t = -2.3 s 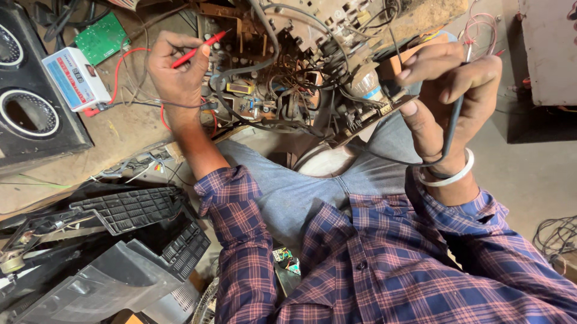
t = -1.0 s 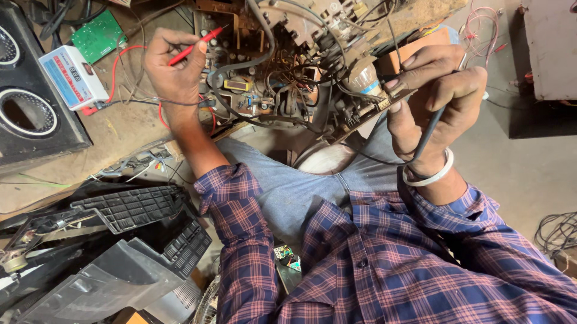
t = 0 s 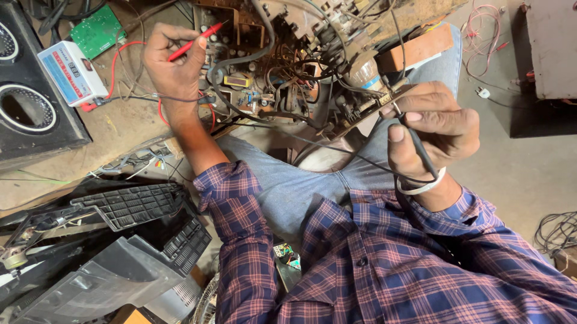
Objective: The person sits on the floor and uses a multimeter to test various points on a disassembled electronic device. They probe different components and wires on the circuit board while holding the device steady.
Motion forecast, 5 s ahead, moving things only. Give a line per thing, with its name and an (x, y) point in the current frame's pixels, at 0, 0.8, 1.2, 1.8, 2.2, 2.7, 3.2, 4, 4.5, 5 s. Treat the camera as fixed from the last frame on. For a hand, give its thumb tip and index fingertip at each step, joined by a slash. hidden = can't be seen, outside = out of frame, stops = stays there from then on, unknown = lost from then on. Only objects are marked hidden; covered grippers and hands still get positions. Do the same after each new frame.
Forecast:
black test probe: (416, 141) (404, 145) (401, 145) (402, 146) (387, 150) (388, 146) (392, 146) (395, 143) (398, 141) (399, 139)
right hand: (392, 121)/(422, 114) (376, 126)/(400, 120) (372, 130)/(392, 121) (370, 126)/(389, 122) (361, 132)/(377, 129) (362, 125)/(379, 123) (368, 124)/(387, 121) (375, 119)/(393, 116) stops

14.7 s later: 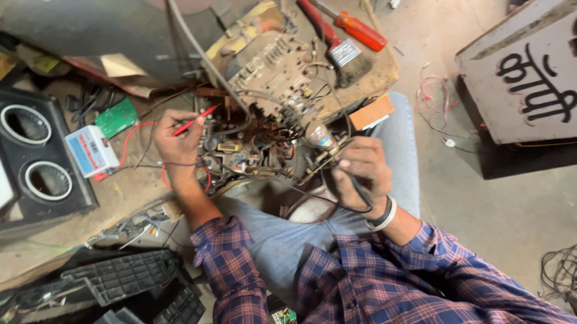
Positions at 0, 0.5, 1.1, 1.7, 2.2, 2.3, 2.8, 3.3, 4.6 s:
red test probe: (194, 121) (195, 121) (186, 126) (180, 127) (192, 122) stops
black test probe: (357, 185) (358, 181) (351, 186) (347, 186) (360, 186) (357, 184) (365, 184) (369, 189) (368, 189)
right hand: (337, 164)/(349, 162) (339, 165)/(352, 163) (331, 170)/(341, 166) (327, 167)/(339, 164) (339, 165)/(351, 165) (340, 164)/(352, 163) (348, 169)/(362, 165) stops

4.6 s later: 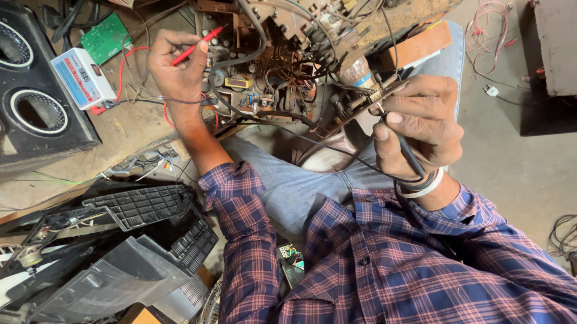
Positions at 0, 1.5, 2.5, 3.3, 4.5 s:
black test probe: (403, 144) (417, 139) (412, 140) (389, 153) (410, 140)
right hand: (379, 119)/(400, 115) (395, 115)/(420, 109) (391, 114)/(411, 109) (363, 127)/(377, 120) (381, 109)/(398, 106)

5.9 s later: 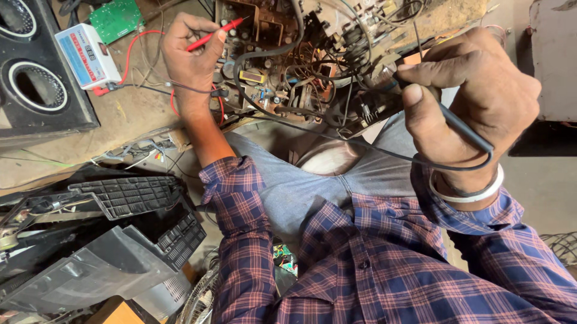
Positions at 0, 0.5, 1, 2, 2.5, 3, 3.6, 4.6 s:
black test probe: (442, 113) (431, 116) (427, 118) (427, 112) (430, 106) (448, 93) (460, 69) (451, 69)
right hand: (415, 82)/(416, 69) (406, 82)/(410, 77) (400, 82)/(407, 73) (391, 79)/(405, 71) (406, 97)/(428, 74) (408, 87)/(424, 64) (414, 67)/(419, 39) (446, 72)/(430, 63)

